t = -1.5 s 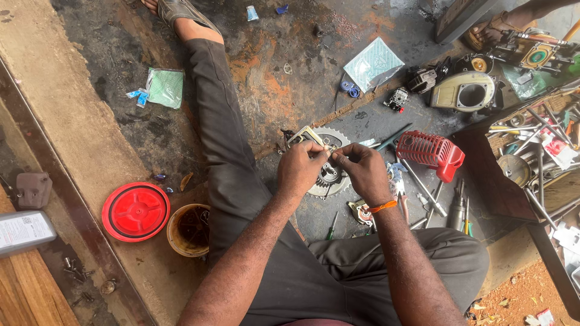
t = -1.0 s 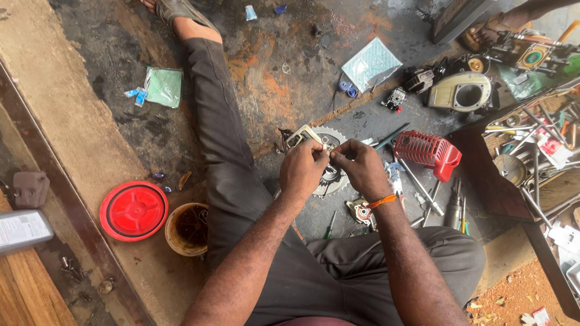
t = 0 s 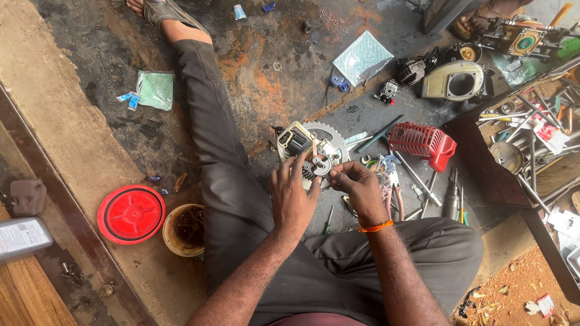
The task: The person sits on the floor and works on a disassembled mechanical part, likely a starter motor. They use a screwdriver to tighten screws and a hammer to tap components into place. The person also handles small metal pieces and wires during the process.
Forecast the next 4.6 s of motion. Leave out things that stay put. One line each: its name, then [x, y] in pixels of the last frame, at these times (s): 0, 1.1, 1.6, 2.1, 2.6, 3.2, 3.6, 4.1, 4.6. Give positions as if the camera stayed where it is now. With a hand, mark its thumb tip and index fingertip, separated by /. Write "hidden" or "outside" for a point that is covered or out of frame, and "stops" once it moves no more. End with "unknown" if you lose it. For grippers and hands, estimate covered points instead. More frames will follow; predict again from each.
left hand: [319, 181]/[302, 152] [329, 178]/[305, 151] [328, 178]/[302, 147] [328, 181]/[301, 149] [329, 181]/[300, 149] [328, 178]/[301, 148] [328, 177]/[301, 144] [307, 171]/[301, 152] [299, 167]/[299, 161]
right hand: [334, 173]/[333, 172] [336, 170]/[334, 171] [337, 171]/[337, 172] [336, 171]/[335, 172] [337, 168]/[337, 169] [336, 172]/[335, 172] [335, 169]/[336, 171] [339, 170]/[336, 172] [312, 175]/[315, 164]

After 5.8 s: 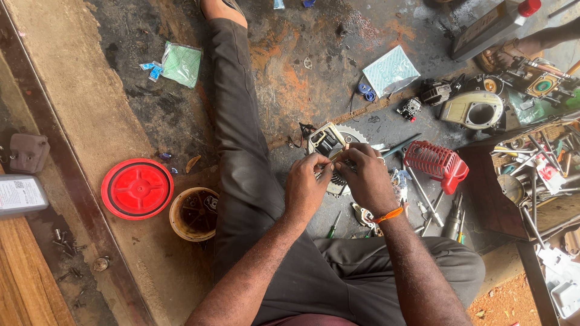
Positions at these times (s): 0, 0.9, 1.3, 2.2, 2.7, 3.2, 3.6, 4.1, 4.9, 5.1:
small green-handled screwdriver: [334, 225] [334, 225] [334, 225] [334, 225] [334, 225] [334, 225] [336, 229] [357, 223] [410, 208] [405, 186]
left hand: [330, 168]/[326, 166] [331, 169]/[326, 162] [330, 171]/[331, 155] [337, 191]/[334, 165] [348, 185]/[329, 152] [352, 184]/[331, 149] [347, 186]/[334, 156] [347, 186]/[334, 156] [358, 187]/[345, 154] [356, 182]/[349, 154]
right hand: [336, 166]/[340, 160] [335, 168]/[339, 160] [374, 174]/[377, 166] [369, 182]/[369, 180] [360, 177]/[363, 175] [366, 175]/[369, 171] [327, 222]/[342, 225] [327, 219]/[331, 214] [399, 213]/[397, 199] [394, 189]/[394, 177]

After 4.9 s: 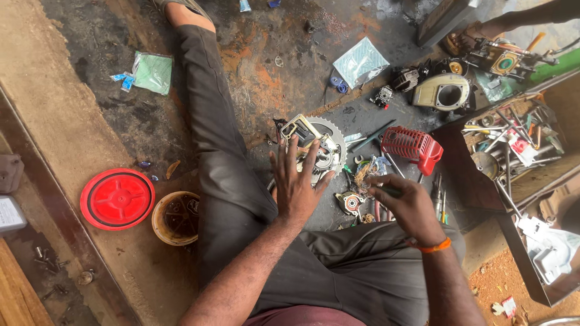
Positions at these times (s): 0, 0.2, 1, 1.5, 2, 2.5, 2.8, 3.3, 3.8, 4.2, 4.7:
small green-handled screwdriver: [382, 188] [373, 166] [348, 161] [345, 160] [343, 160] [342, 160] [342, 160] [352, 164] [355, 163] [357, 169] [354, 172]
right hand: [373, 194]/[371, 182] [364, 171]/[364, 160] [346, 169]/[347, 159] [343, 167]/[344, 159] [341, 168]/[342, 159] [340, 168]/[342, 158] [340, 166]/[341, 159] [351, 174]/[350, 161] [351, 173]/[350, 163] [350, 176]/[351, 168] [348, 176]/[351, 170]

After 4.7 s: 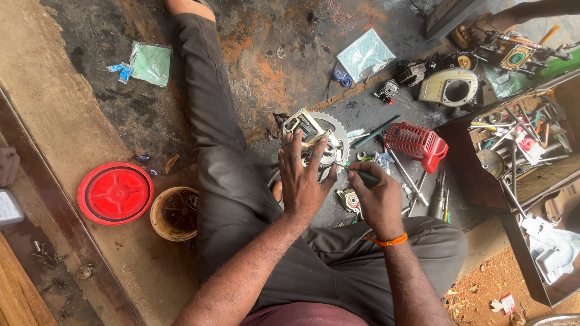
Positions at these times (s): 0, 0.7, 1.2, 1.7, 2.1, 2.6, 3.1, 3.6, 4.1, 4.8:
small metal crankcase cover with bearing: [351, 199] [351, 199] [351, 199] [351, 199] [351, 199] [351, 201] [354, 199] [360, 227] [340, 187] [331, 154]
small green-handled screwdriver: [357, 172] [360, 166] [358, 161] [345, 200] [326, 195] stops
left hand: [336, 168]/[323, 140] [335, 171]/[322, 141] [335, 171]/[324, 141] [324, 175]/[295, 138] [309, 172]/[285, 143] [295, 156]/[298, 133] [317, 194]/[311, 176] [341, 210]/[354, 218] [316, 176]/[330, 194] [319, 149]/[320, 140]
right hand: [350, 175]/[354, 168] [355, 169]/[358, 160] [350, 165]/[353, 157] [342, 203]/[338, 191] [326, 248]/[330, 233] [348, 208]/[360, 181] [347, 210]/[361, 187] [349, 259]/[384, 199] [327, 212]/[361, 157] [312, 172]/[342, 131]

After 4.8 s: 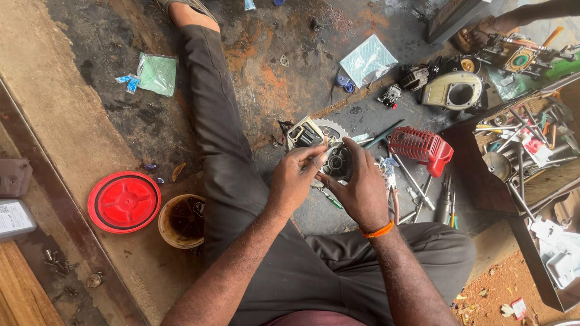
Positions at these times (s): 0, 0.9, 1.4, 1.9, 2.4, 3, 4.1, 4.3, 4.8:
small metal crankcase cover with bearing: [336, 161] [335, 162] [337, 160] [333, 163] [335, 161] [322, 158] [332, 160] [334, 160] [337, 160]
left hand: [324, 156]/[325, 147] [322, 158]/[318, 153] [343, 195]/[321, 147] [342, 186]/[332, 142] [344, 184]/[328, 139] [326, 177]/[320, 139] [319, 172]/[322, 149] [322, 177]/[327, 152] [321, 171]/[325, 152]
right hand: [317, 179]/[347, 138] [317, 178]/[346, 145] [326, 174]/[355, 116] [324, 109]/[377, 61] [367, 107]/[396, 62] [319, 132]/[345, 107] [309, 128]/[335, 99] [343, 125]/[356, 95] [311, 116]/[333, 89]

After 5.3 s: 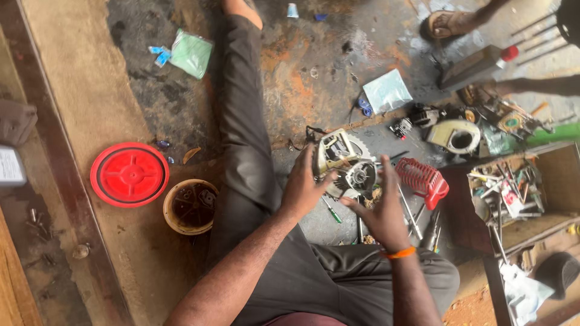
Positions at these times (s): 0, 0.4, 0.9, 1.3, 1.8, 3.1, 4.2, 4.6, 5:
cream engine crankcase with crankshaft and wires: [339, 161] [350, 167] [363, 210] [373, 236] [387, 242] [348, 221] [311, 170] stops
small metal crankcase cover with bearing: [362, 176] [379, 172] [391, 221] [400, 246] [402, 249] [378, 229] [327, 164] [322, 165] [328, 164]
long steel T-handle socket wrench: [409, 210] [409, 210] [409, 210] [409, 210] [409, 210] [409, 210] [408, 207] [408, 206] [395, 198]
left hand: [336, 174]/[309, 143] [341, 167]/[329, 147] [362, 190]/[363, 180] [391, 236]/[377, 208] [427, 282]/[389, 213] [343, 218]/[346, 184] [300, 165]/[290, 157] [299, 165]/[290, 161] [302, 167]/[290, 166]
right hand: [345, 201]/[390, 157] [362, 182]/[383, 153] [388, 235]/[398, 197] [443, 258]/[401, 217] [426, 249]/[396, 226] [366, 250]/[393, 195] [392, 171]/[395, 160] [407, 210]/[413, 208] [395, 212]/[402, 204]

